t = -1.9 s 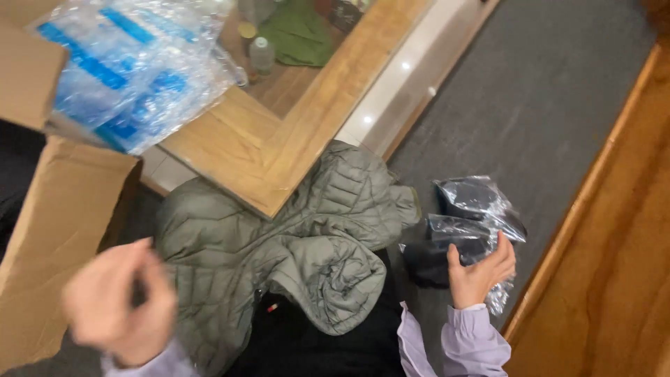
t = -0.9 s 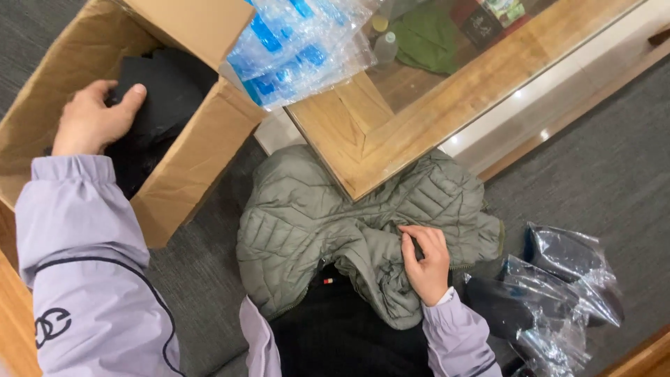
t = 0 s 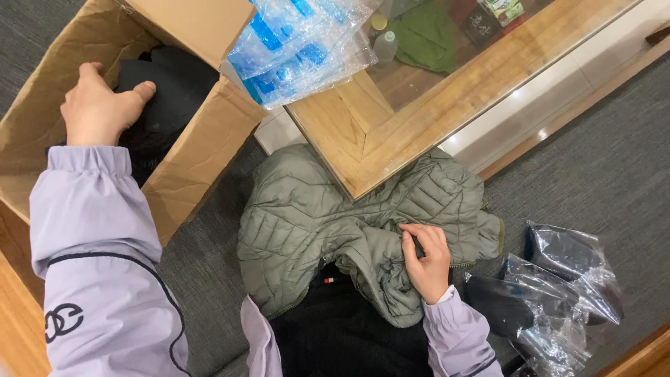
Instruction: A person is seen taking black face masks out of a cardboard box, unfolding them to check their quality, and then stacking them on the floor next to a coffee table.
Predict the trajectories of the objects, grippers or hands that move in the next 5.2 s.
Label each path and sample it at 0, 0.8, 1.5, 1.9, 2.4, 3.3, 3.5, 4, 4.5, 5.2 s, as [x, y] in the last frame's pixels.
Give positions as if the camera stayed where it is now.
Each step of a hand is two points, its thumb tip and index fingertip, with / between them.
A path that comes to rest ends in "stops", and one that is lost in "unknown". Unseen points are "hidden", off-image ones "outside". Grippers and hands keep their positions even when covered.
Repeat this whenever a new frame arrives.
stack of black face masks: [162, 96] [120, 73] [119, 111] [346, 175] [362, 171] [368, 153] [349, 174] [335, 183] [330, 185] [314, 191]
left hand: [145, 89]/[99, 70] [96, 72]/[36, 31] [95, 107]/[85, 66] [337, 189]/[352, 161] [353, 185]/[379, 148] [348, 194]/[329, 187] [355, 218]/[350, 208] [342, 204]/[345, 192] [337, 204]/[339, 189] [335, 205]/[333, 188]
right hand: [404, 237]/[402, 228] [406, 238]/[403, 229] [408, 239]/[404, 228] [373, 202]/[386, 151] [372, 184]/[377, 149] [374, 177]/[383, 160] [367, 187]/[370, 176] [360, 199]/[381, 168] [364, 198]/[368, 179] [391, 177]/[397, 177]

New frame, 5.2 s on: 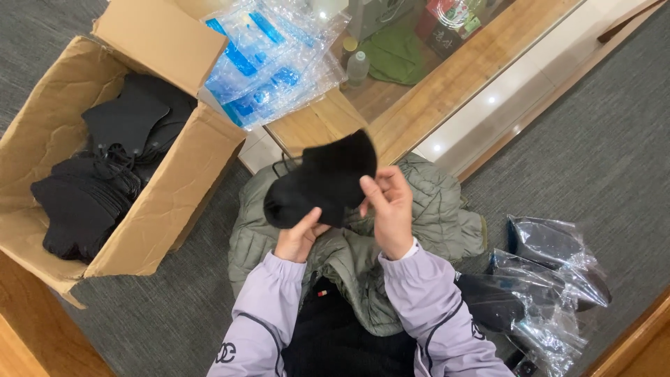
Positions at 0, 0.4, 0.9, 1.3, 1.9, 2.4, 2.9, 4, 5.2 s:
stack of black face masks: [298, 200] [290, 195] [298, 194] [300, 194] [299, 193] [296, 195] [297, 196] [282, 193] [299, 196]
black face mask: hidden hidden hidden hidden hidden [310, 185] [313, 183] [342, 166] [344, 160]
left hand: [319, 210]/[316, 195] [302, 213]/[299, 201] [308, 210]/[307, 196] [311, 210]/[310, 196] [312, 208]/[310, 195] [312, 206]/[309, 197] [320, 213]/[312, 196] [296, 211]/[293, 196] [316, 213]/[310, 196]
right hand: [366, 176]/[372, 176] [368, 176]/[380, 173] [359, 180]/[368, 164] [350, 188]/[348, 172] [340, 198]/[333, 178] [329, 203]/[327, 189] [341, 200]/[338, 195] [361, 184]/[374, 170] [352, 188]/[345, 179]

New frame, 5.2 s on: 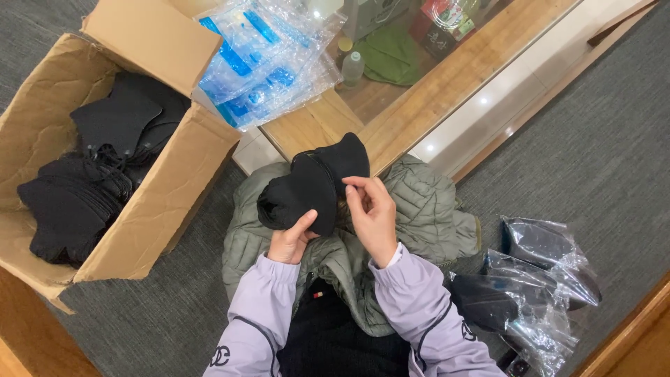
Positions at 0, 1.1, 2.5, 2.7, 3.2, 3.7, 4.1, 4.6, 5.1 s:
stack of black face masks: [297, 197] [294, 202] [277, 199] [282, 198] [287, 198] [299, 198] [305, 201] [299, 206] [293, 205]
black face mask: hidden hidden [340, 171] [339, 169] [340, 166] [346, 164] [352, 157] stops
left hand: [314, 214]/[308, 197] [317, 217]/[307, 201] [286, 214]/[286, 197] [296, 216]/[297, 197] [296, 211]/[302, 197] [313, 208]/[311, 204] [329, 207]/[319, 207] [323, 217]/[314, 196] [311, 211]/[309, 202]
right hand: [351, 189]/[344, 180] [327, 207]/[324, 191] [360, 182]/[363, 179] [356, 184]/[369, 169] [355, 187]/[362, 168] [360, 184]/[366, 165] [349, 184]/[343, 169] [326, 199]/[327, 192] [341, 207]/[337, 200]

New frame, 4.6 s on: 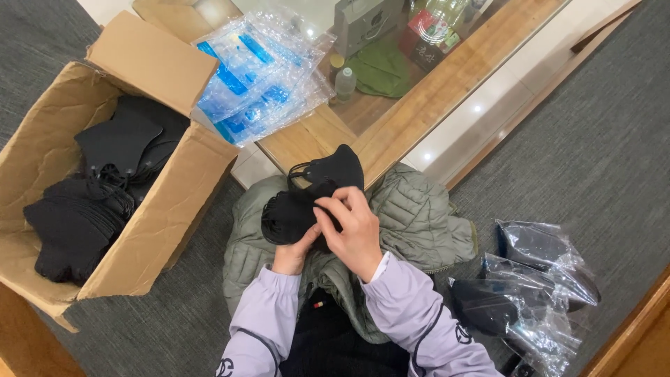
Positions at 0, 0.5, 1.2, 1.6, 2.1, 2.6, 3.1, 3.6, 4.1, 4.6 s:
stack of black face masks: [293, 217] [287, 216] [280, 208] [283, 207] [291, 212] [298, 218] [294, 218] [292, 214] [277, 211] [277, 212]
black face mask: [306, 206] [308, 198] [337, 176] [336, 174] [337, 170] [337, 170] [337, 170] [337, 170] hidden hidden
black face mask: hidden hidden hidden hidden hidden hidden [306, 209] [305, 202] [336, 181] [334, 179]
left hand: [317, 227]/[308, 207] [305, 222]/[304, 213] [295, 220]/[291, 204] [296, 218]/[294, 206] [307, 220]/[299, 210] [317, 233]/[303, 206] [316, 232]/[307, 210] [309, 225]/[301, 206] [287, 222]/[284, 206] [287, 225]/[286, 210]
right hand: [318, 208]/[318, 202] [334, 216]/[328, 209] [357, 199]/[367, 189] [353, 202]/[354, 188] [353, 198]/[351, 185] [317, 200]/[322, 176] [317, 208]/[314, 203] [323, 222]/[317, 215] [359, 194]/[358, 190] [355, 194]/[363, 185]

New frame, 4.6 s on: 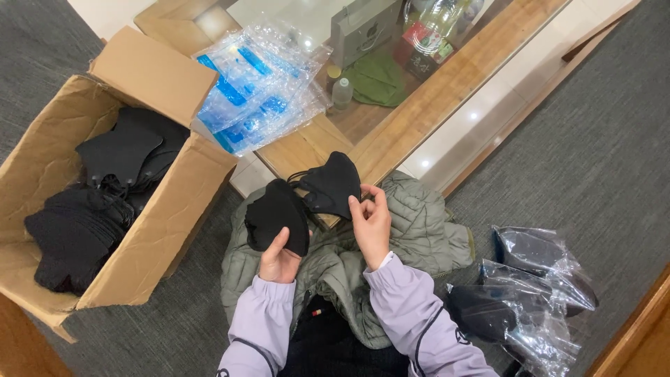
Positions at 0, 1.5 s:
stack of black face masks: [276, 218] [300, 223]
left hand: [286, 230]/[285, 215] [314, 241]/[302, 216]
right hand: [354, 199]/[361, 191] [332, 203]/[329, 191]

